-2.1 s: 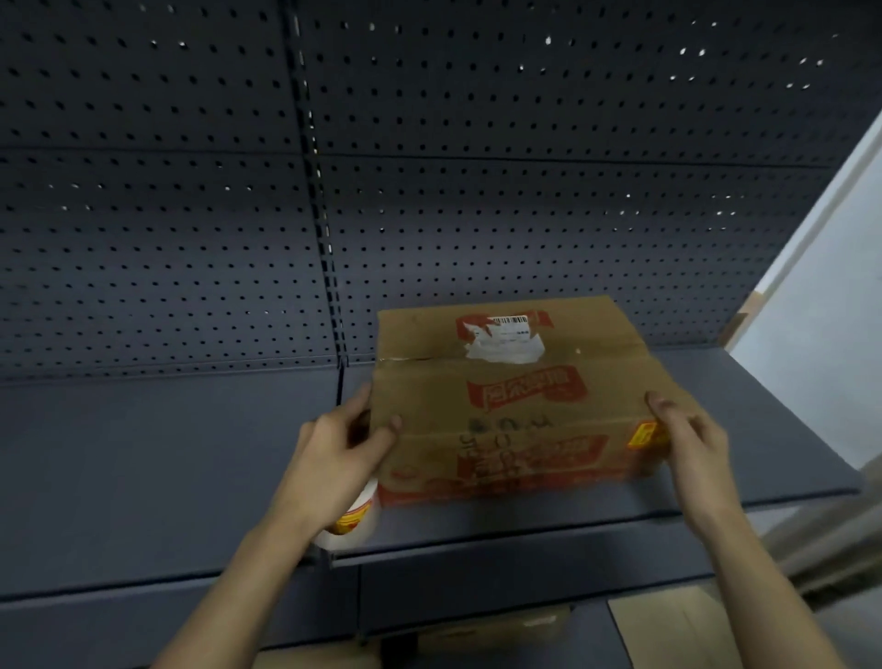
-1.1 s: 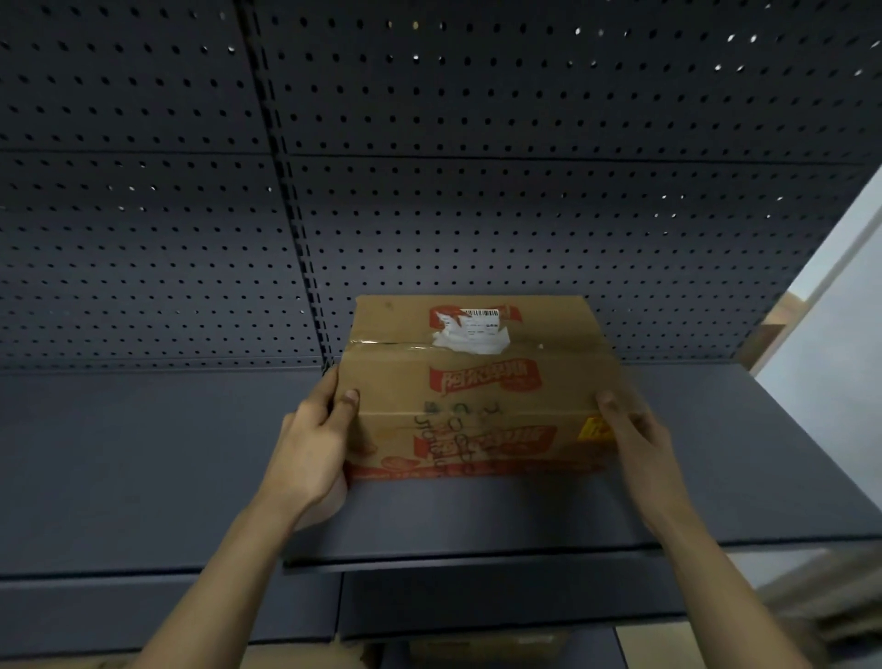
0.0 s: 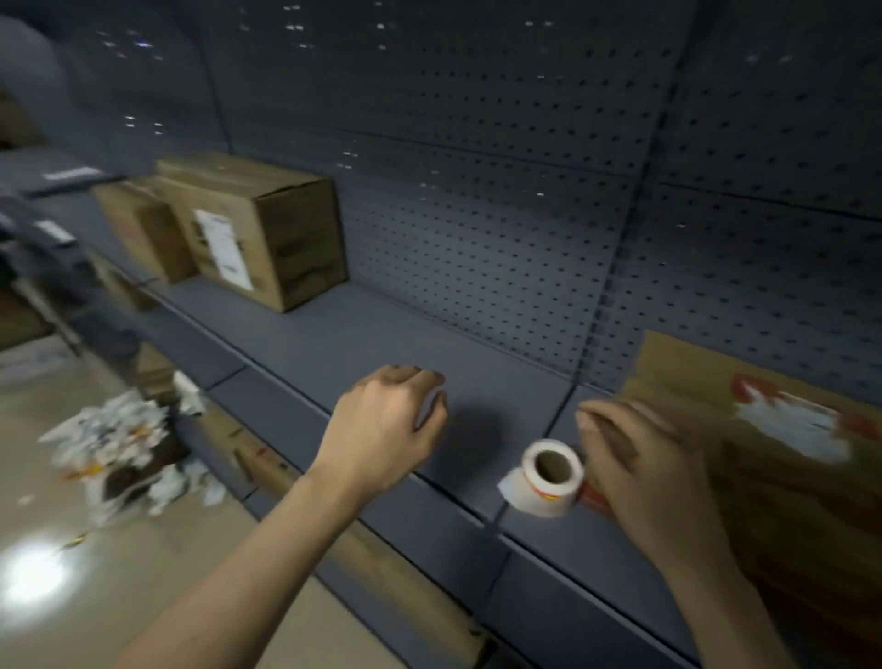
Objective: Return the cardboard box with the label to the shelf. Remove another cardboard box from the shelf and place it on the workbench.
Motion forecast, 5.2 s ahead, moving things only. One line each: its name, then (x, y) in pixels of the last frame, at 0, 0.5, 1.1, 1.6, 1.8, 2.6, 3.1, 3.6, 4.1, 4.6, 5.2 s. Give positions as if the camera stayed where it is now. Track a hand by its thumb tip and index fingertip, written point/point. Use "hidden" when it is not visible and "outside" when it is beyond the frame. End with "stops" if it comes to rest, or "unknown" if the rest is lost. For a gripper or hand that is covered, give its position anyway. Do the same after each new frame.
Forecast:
large cardboard box with black print: (256, 229) (256, 229) (256, 229) (256, 229) (256, 229) (259, 229) (293, 241) (367, 287) (388, 289) stops
left hand: (440, 396)/(436, 394) (126, 348)/(139, 328) outside (71, 238)/(68, 232) (114, 221)/(113, 210) (168, 183)/(181, 176) (186, 192)/(205, 176) (264, 238)/(276, 205) (293, 252)/(289, 210) (306, 265)/(312, 250) (455, 448)/(470, 436)
right hand: (581, 416)/(578, 421) (252, 332)/(268, 317) (102, 304)/(113, 289) (124, 236)/(136, 228) (141, 222)/(154, 214) (216, 203)/(250, 183) (235, 211)/(269, 196) (320, 262)/(343, 238) (371, 278)/(400, 249) (396, 307)/(431, 287) (524, 506)/(579, 514)

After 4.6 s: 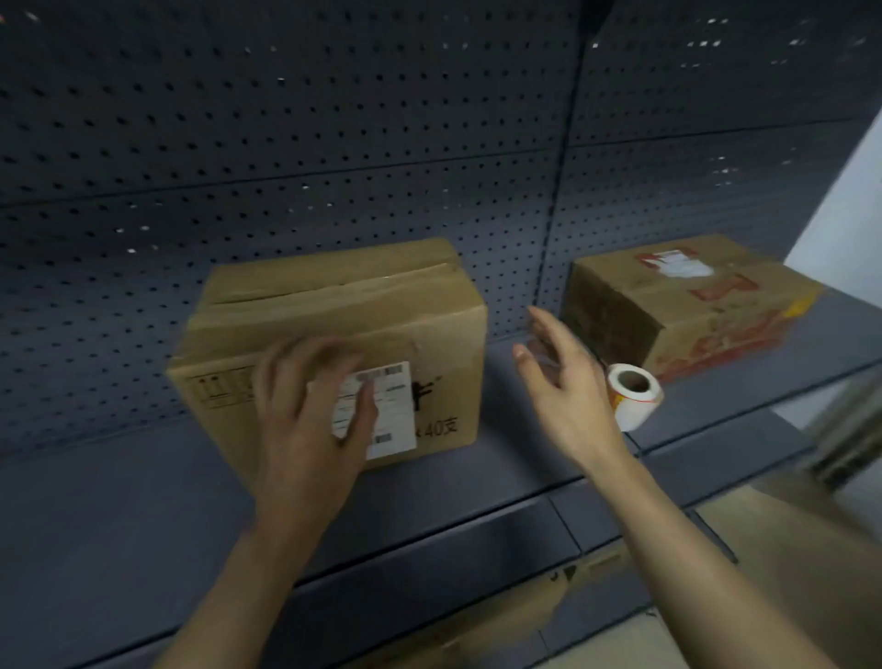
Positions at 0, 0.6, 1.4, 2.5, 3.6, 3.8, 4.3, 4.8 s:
roll of yellow label stickers: (631, 396) (631, 396) (619, 384) (589, 403) stops
left hand: (363, 382)/(354, 359) (617, 421)/(602, 406) (621, 406)/(612, 418) (586, 421)/(591, 417) (585, 420)/(587, 432) (586, 422)/(582, 433) (584, 418)/(576, 431) (588, 413)/(581, 428)
right hand: (517, 345)/(525, 306) (665, 414)/(681, 390) (653, 402)/(656, 368) (614, 408)/(614, 391) (601, 420)/(593, 412) (600, 424)/(595, 412) (602, 415)/(599, 414) (606, 407)/(606, 414)

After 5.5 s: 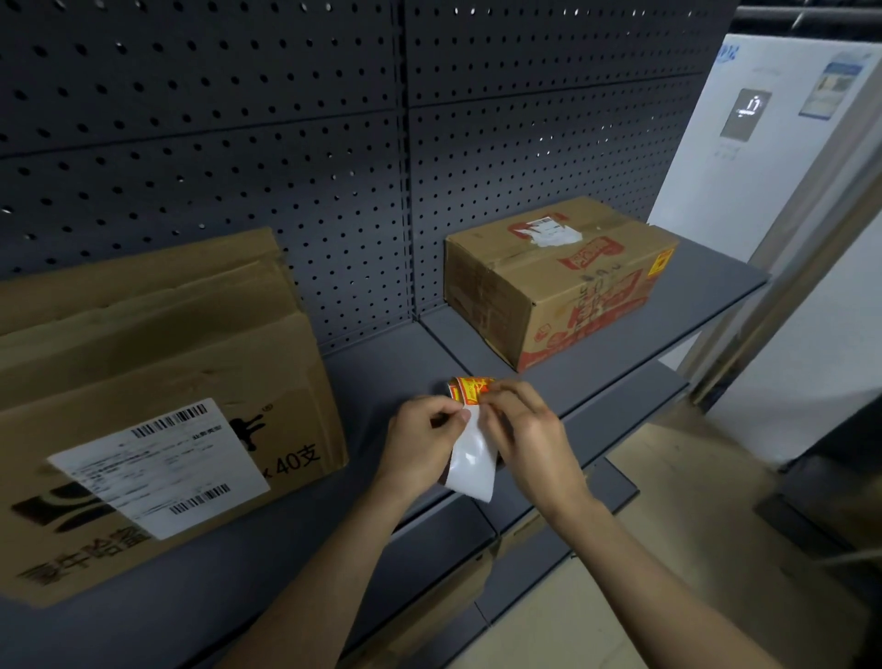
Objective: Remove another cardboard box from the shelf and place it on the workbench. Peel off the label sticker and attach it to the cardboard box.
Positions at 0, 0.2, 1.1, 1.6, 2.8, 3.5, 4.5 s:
roll of yellow label stickers: (467, 401) (464, 403) (436, 397) (434, 401) (403, 443) stops
yellow and red fragile sticker: (473, 390) (468, 390) (478, 387) (516, 376) (460, 375) (262, 444) (288, 369)
left hand: (463, 412)/(468, 414) (457, 411)/(466, 406) (445, 410)/(445, 404) (438, 419)/(439, 417) (429, 390)/(433, 400) (241, 439)/(265, 454) (206, 385)/(161, 337)
right hand: (484, 405)/(481, 404) (484, 402)/(481, 401) (509, 387)/(496, 392) (543, 375)/(532, 391) (493, 372)/(483, 373) (281, 491)/(285, 454) (314, 363)/(306, 366)

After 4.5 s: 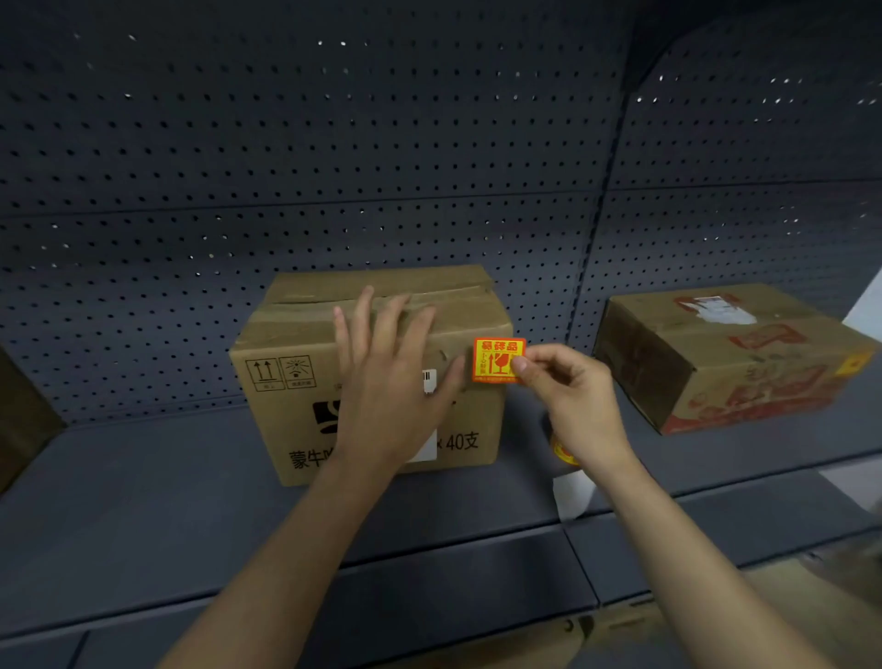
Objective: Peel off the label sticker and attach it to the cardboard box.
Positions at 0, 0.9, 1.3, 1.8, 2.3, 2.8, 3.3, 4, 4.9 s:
large cardboard box with black print: (376, 372) (376, 372) (376, 372) (376, 372) (376, 372) (368, 374) (356, 402) (364, 413) (329, 431)
yellow and red fragile sticker: (499, 360) (484, 354) (484, 352) (481, 354) (484, 354) (470, 364) (408, 423) hidden hidden
left hand: (460, 353)/(430, 319) (472, 341)/(437, 325) (473, 343)/(439, 329) (468, 337)/(440, 331) (472, 351)/(435, 333) (456, 366)/(427, 345) (397, 428)/(369, 376) (229, 430)/(219, 358) (174, 384)/(230, 344)
right hand: (516, 361)/(513, 360) (498, 356)/(499, 350) (502, 354)/(514, 363) (498, 337)/(493, 320) (493, 352)/(494, 324) (516, 336)/(509, 308) (472, 316)/(465, 302) (467, 336)/(438, 325) (374, 414)/(387, 377)

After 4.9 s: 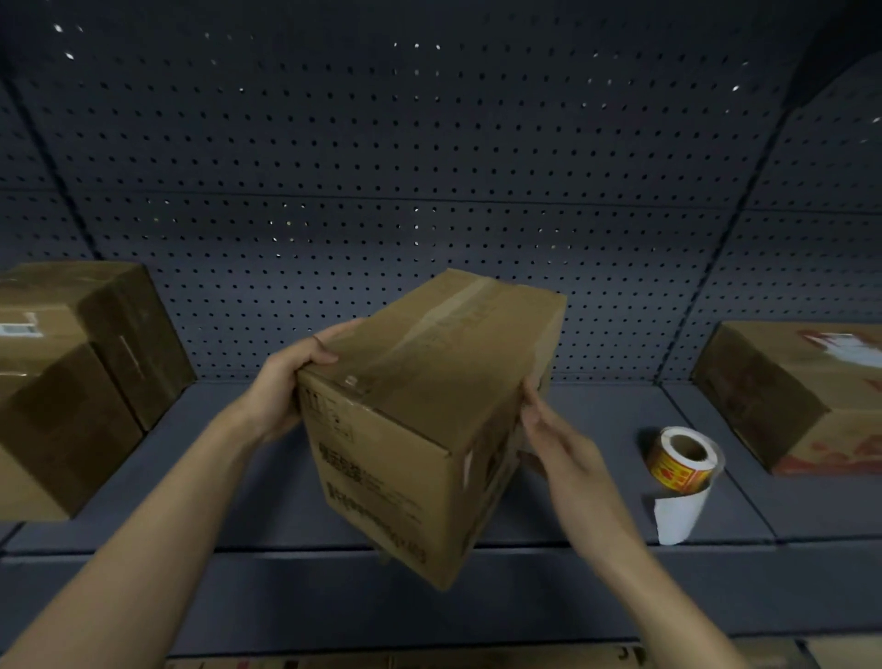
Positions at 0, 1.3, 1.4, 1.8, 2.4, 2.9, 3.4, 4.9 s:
large cardboard box with black print: (434, 417) (429, 396) stops
left hand: (336, 355)/(375, 324) (362, 321)/(369, 296) (361, 320)/(370, 294) (442, 290)/(468, 275) (720, 397)/(723, 397) (729, 506)/(697, 499) (649, 486)/(659, 473) (696, 515)/(701, 520)
right hand: (527, 407)/(520, 373) (546, 355)/(568, 325) (546, 353)/(566, 323) (636, 376)/(640, 355) (762, 515)/(757, 497) (760, 535)/(755, 517) (734, 519)/(721, 501) (709, 524)/(706, 520)

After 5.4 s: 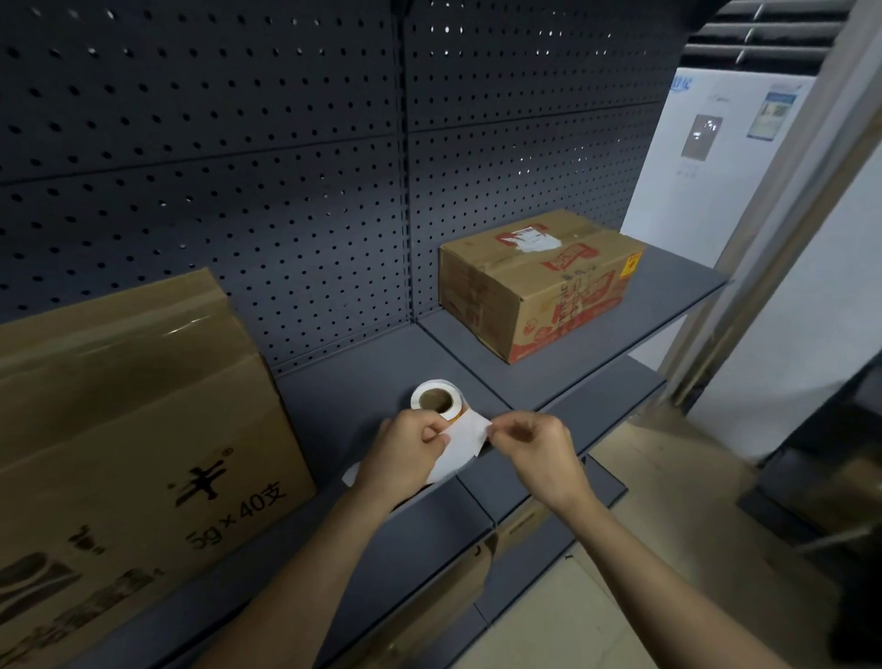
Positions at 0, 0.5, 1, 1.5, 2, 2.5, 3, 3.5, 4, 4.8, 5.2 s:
yellow and red fragile sticker: (471, 429) (499, 415) (424, 391) (367, 412) (312, 440) (235, 445) (232, 416) (222, 405) (224, 404) (218, 403) (226, 402)
left hand: (444, 432)/(442, 437) (411, 430)/(416, 415) (397, 365)/(415, 391) (344, 407)/(357, 409) (281, 438)/(297, 431) (183, 443)/(192, 455) (202, 418)/(147, 376) (189, 403)/(151, 379) (191, 403)/(151, 383) (191, 392)/(154, 390) (211, 428)/(149, 393)
right hand: (494, 434)/(485, 435) (526, 422)/(517, 427) (445, 402)/(439, 400) (370, 453)/(375, 422) (339, 426)/(336, 424) (276, 424)/(268, 434) (262, 398)/(255, 401) (253, 388)/(246, 389) (259, 390)/(256, 391) (240, 374)/(235, 343) (243, 407)/(238, 347)

